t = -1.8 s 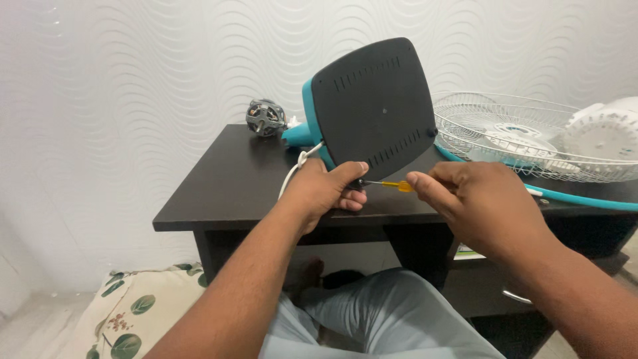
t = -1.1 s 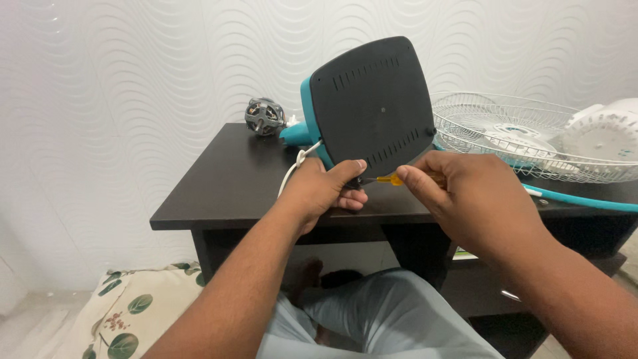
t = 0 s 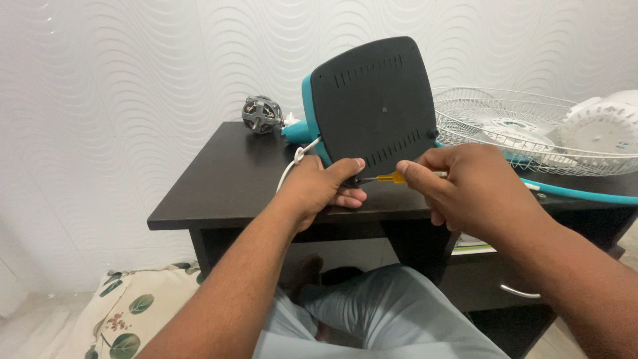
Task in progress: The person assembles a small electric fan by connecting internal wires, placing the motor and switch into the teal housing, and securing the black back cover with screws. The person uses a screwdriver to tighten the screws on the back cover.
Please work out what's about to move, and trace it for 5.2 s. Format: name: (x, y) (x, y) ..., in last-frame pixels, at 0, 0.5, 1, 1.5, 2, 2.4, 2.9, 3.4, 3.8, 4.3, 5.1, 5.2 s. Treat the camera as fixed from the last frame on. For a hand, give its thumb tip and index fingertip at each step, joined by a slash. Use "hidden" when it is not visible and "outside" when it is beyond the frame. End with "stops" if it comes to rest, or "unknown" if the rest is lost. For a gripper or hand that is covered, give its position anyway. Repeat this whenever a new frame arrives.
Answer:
teal fan body with black base cover: (370, 107) (370, 109) (370, 107) (372, 105) (370, 106) (368, 102) (368, 104) (369, 104) (371, 107) (376, 118) (378, 121) (380, 121)
right hand: (405, 175)/(421, 192) (404, 173)/(418, 189) (400, 176)/(412, 186) (397, 170)/(412, 177) (398, 171)/(411, 167) (394, 179)/(407, 163) (396, 178)/(410, 184) (395, 175)/(412, 193) (389, 178)/(404, 166) (389, 182)/(403, 169) (395, 190)/(405, 179) (395, 188)/(407, 191)

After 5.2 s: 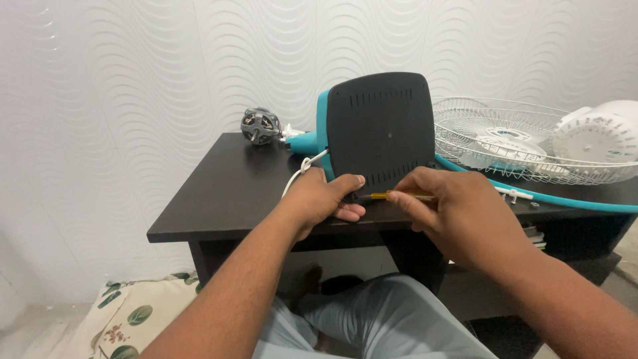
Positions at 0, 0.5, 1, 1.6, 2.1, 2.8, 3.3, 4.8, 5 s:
teal fan body with black base cover: (375, 132) (375, 134) (378, 137) (376, 135) (374, 135) (371, 135) (372, 136) (329, 140) (329, 140)
yellow-handled screwdriver: (395, 196) (396, 198) (401, 201) (394, 199) (390, 198) (371, 197) (370, 197) (454, 169) (467, 161)
left hand: (360, 177)/(350, 192) (360, 178)/(352, 193) (361, 180)/(353, 194) (361, 178)/(352, 193) (359, 177)/(351, 196) (358, 178)/(352, 192) (359, 178)/(352, 192) (271, 170)/(260, 209) (293, 175)/(287, 199)
right hand: (389, 198)/(402, 200) (383, 207)/(390, 190) (384, 209)/(394, 198) (378, 202)/(383, 189) (377, 205)/(383, 192) (370, 198)/(380, 196) (373, 192)/(389, 213) (458, 183)/(461, 174) (456, 171)/(466, 163)

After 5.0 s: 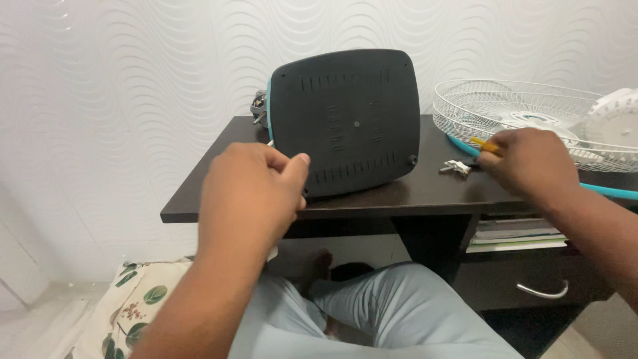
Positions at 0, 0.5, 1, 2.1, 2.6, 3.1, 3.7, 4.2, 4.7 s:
teal fan body with black base cover: (344, 123) (344, 123) (344, 123) (348, 125) (348, 126) (346, 128) (352, 121) (348, 90) (346, 87)
yellow-handled screwdriver: (488, 147) (427, 149) (408, 161) (311, 74) (309, 76) (311, 66) (310, 62) (328, 122) (317, 131)
black rubber foot with screw: (477, 160) (396, 161) (383, 176) (289, 84) (292, 88) (291, 87) (298, 87) (271, 129) (272, 129)
left hand: (303, 157)/(297, 183) (377, 156)/(380, 149) (377, 174)/(378, 171) (311, 107)/(292, 66) (314, 107)/(290, 70) (318, 107)/(290, 71) (310, 93)/(296, 69) (288, 121)/(268, 101) (291, 118)/(268, 94)
right hand: (476, 157)/(487, 149) (409, 155)/(400, 169) (395, 172)/(383, 197) (298, 86)/(294, 84) (297, 92)/(302, 93) (293, 87)/(299, 60) (319, 74)/(326, 61) (315, 127)/(322, 112) (295, 135)/(300, 124)

